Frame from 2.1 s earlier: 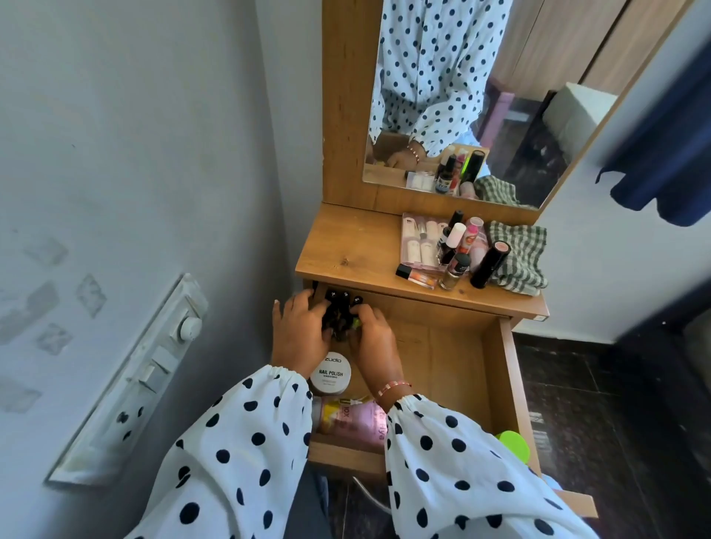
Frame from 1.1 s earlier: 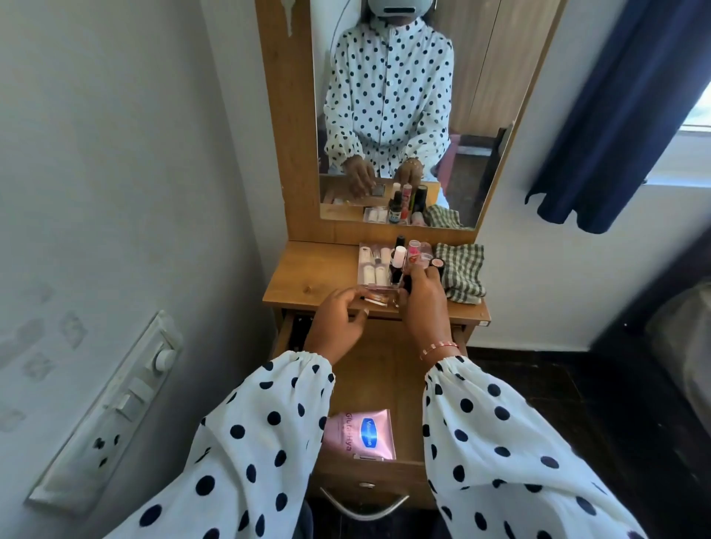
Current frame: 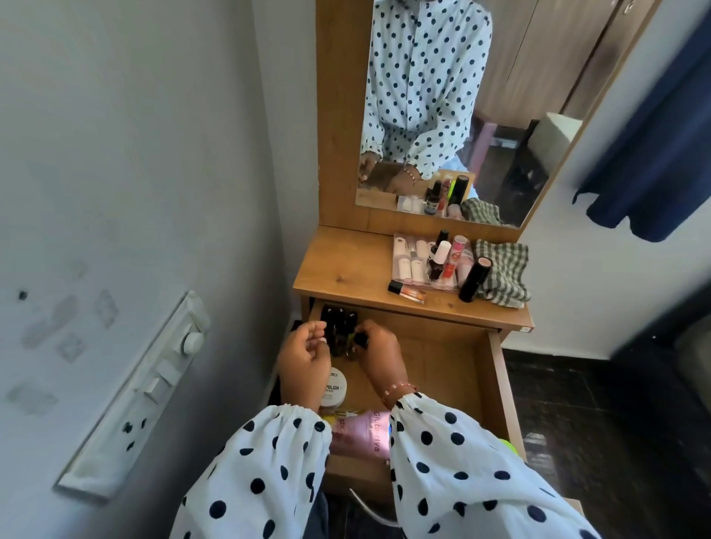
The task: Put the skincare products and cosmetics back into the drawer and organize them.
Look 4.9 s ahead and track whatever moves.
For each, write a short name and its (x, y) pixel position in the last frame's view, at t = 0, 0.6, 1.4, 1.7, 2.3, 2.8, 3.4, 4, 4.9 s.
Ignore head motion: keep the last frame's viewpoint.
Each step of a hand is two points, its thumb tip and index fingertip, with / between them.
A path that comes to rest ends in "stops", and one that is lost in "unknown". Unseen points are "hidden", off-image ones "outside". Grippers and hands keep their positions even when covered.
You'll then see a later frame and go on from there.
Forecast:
black makeup stick tube: (474, 279) (474, 279) (474, 280) (472, 279) (438, 311) (423, 349) (467, 353) (473, 368) (469, 359)
left hand: (319, 341)/(325, 324) (321, 344)/(327, 328) (385, 342)/(394, 324) (415, 310)/(429, 298) (414, 307)/(419, 309) (398, 339)/(412, 338) (406, 372)/(402, 354) (406, 378)/(415, 376) (403, 376)/(414, 376)
right hand: (357, 346)/(355, 334) (373, 350)/(363, 332) (463, 298)/(466, 282) (472, 282)/(494, 250) (451, 303)/(457, 286) (433, 335)/(433, 349) (471, 348)/(488, 337) (461, 350)/(470, 356) (476, 352)/(470, 338)

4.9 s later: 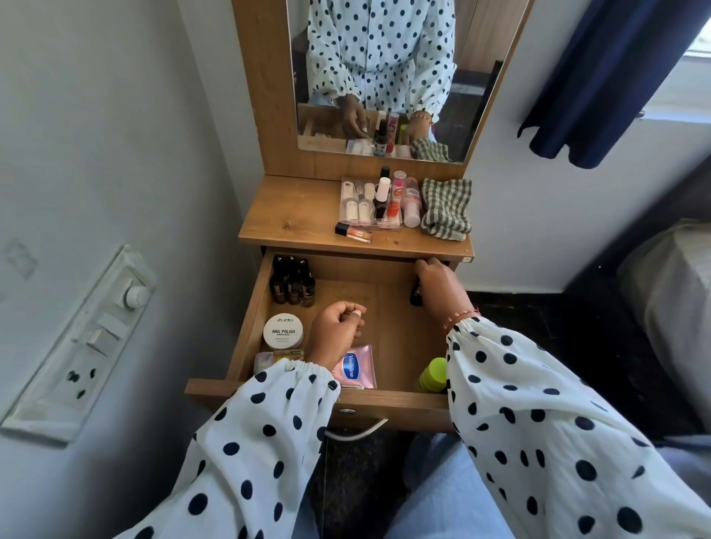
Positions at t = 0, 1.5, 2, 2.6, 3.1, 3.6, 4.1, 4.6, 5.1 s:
peach lip gloss with black cap: (353, 232) (353, 232) (354, 231) (342, 248) (350, 255) (362, 305) (345, 314) (364, 308) (363, 258)
left hand: (354, 310)/(364, 309) (351, 300)/(362, 300) (337, 255)/(347, 250) (330, 237)/(335, 234) (335, 243)/(346, 237) (354, 292)/(351, 283) (337, 309)/(344, 307) (348, 312)/(350, 306) (354, 252)/(360, 245)
right hand: (425, 284)/(419, 272) (402, 265)/(402, 257) (371, 240)/(371, 233) (357, 264)/(361, 255) (361, 267)/(358, 261) (373, 298)/(373, 292) (358, 321)/(357, 308) (378, 289)/(379, 290) (369, 231)/(371, 235)

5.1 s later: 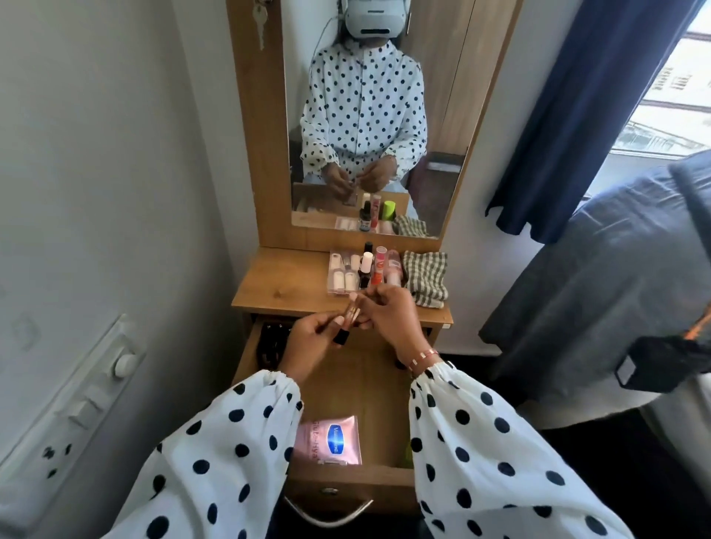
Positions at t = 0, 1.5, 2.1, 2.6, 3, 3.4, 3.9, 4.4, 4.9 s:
peach lip gloss with black cap: (348, 322) (368, 375) (366, 380) (371, 384) (397, 364) (400, 363) stops
pink and red lip balm tube: (379, 266) (415, 362) (412, 361) hidden hidden hidden hidden hidden hidden
left hand: (339, 317)/(345, 310) (364, 371)/(368, 370) (362, 374)/(365, 371) (372, 376)/(370, 370) (362, 375)/(364, 363) (358, 374)/(365, 363) stops
right hand: (353, 297)/(355, 301) (421, 351)/(413, 346) (418, 352)/(416, 349) (374, 370)/(372, 362) (407, 357)/(401, 350) (404, 359)/(399, 352) (405, 357)/(400, 351) (406, 352)/(401, 348) (409, 353)/(407, 349)

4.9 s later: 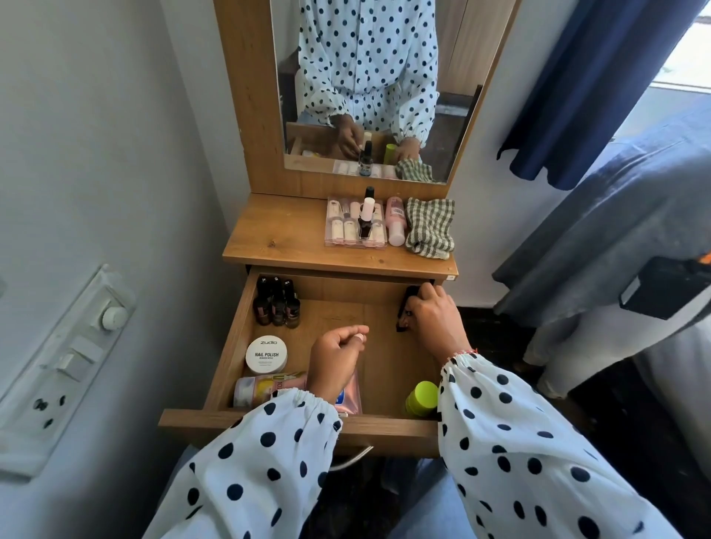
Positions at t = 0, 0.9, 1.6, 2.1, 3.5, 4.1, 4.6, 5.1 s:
dark nail polish with white cap: (367, 217) (367, 217) (368, 216) (346, 223) (298, 335) (325, 351) (327, 353) (331, 361)
small dark bottle with label and black cap: (369, 193) (369, 193) hidden hidden (343, 327) (406, 358) (412, 370) (419, 360)
left hand: (356, 333)/(366, 325) (362, 337)/(373, 334) (336, 250)/(346, 248) (343, 238)/(342, 216) (309, 326)/(306, 326) (339, 348)/(335, 342) (338, 352)/(336, 344) (339, 362)/(338, 359)
right hand: (410, 309)/(409, 305) (399, 290)/(402, 288) (365, 220)/(369, 199) (355, 217)/(348, 207) (347, 305)/(358, 308) (406, 344)/(404, 338) (410, 343)/(410, 330) (340, 347)/(336, 336)

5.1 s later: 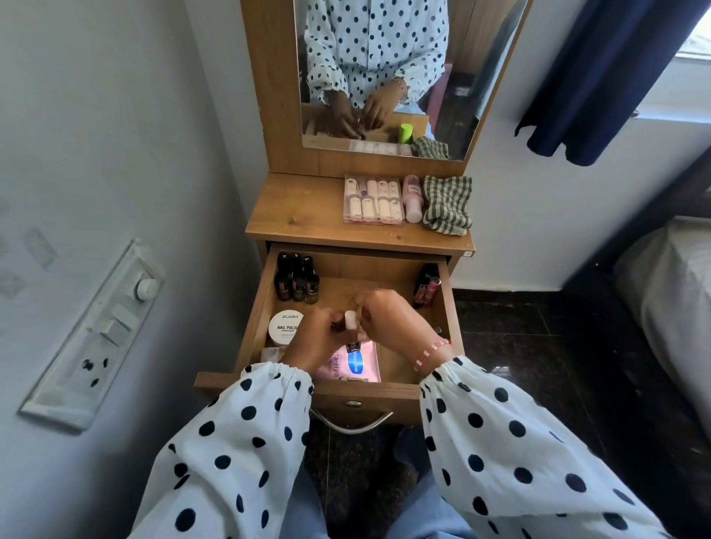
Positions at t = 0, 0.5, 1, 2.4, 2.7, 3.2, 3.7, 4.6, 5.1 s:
dark nail polish with white cap: (352, 330) (349, 303) (324, 277) hidden (322, 273) stops
clear box of press-on nails: (372, 201) (372, 201) (372, 201) (369, 198) (372, 196) (356, 225) (350, 271) (360, 304) (358, 301)
left hand: (359, 332)/(357, 330) (332, 312)/(324, 301) (289, 289)/(293, 287) (330, 233)/(334, 231) (324, 228)/(329, 223) (336, 240)/(336, 241) (317, 279)/(319, 269) (333, 311)/(334, 314) (332, 310)/(334, 308)
right hand: (360, 318)/(355, 307) (361, 295)/(355, 287) (337, 275)/(323, 270) (362, 222)/(366, 198) (355, 231)/(363, 204) (381, 235)/(388, 221) (370, 285)/(380, 273) (381, 321)/(387, 314) (374, 317)/(379, 310)

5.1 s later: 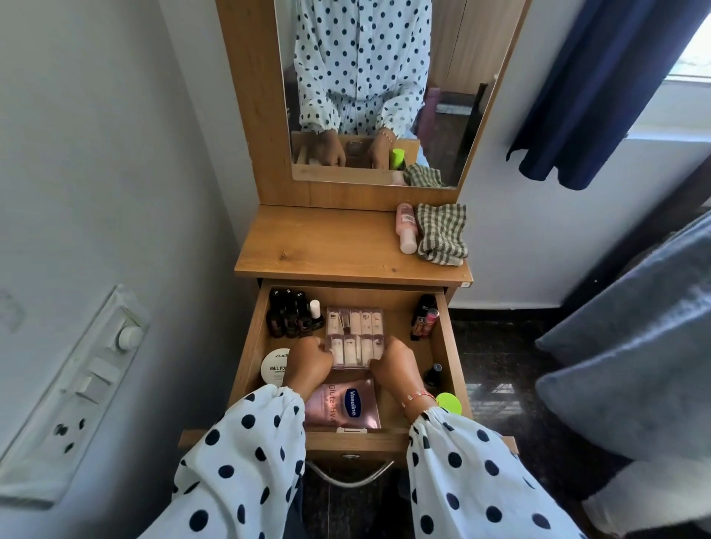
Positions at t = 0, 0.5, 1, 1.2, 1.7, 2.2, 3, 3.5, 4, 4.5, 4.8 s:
pink bottle with pale cap: (407, 228) (407, 228) (407, 228) (407, 228) (406, 225) (402, 235) (368, 302) (371, 331) (368, 349) (370, 382) (368, 412)
left hand: (328, 349)/(330, 346) (335, 352)/(339, 350) (341, 334)/(346, 322) (350, 299)/(352, 287) (337, 279)/(341, 269) (343, 316)/(347, 303) (339, 290)/(327, 273) (357, 335)/(363, 336) (335, 347)/(342, 340) (344, 367)/(349, 369) (347, 397)/(360, 391)
right hand: (371, 354)/(377, 345) (369, 359)/(372, 347) (373, 336)/(370, 325) (392, 276)/(388, 260) (400, 258)/(407, 229) (403, 260)/(409, 239) (397, 263)/(402, 263) (380, 305)/(380, 287) (392, 338)/(404, 338) (389, 392)/(387, 370) (391, 411)/(383, 388)

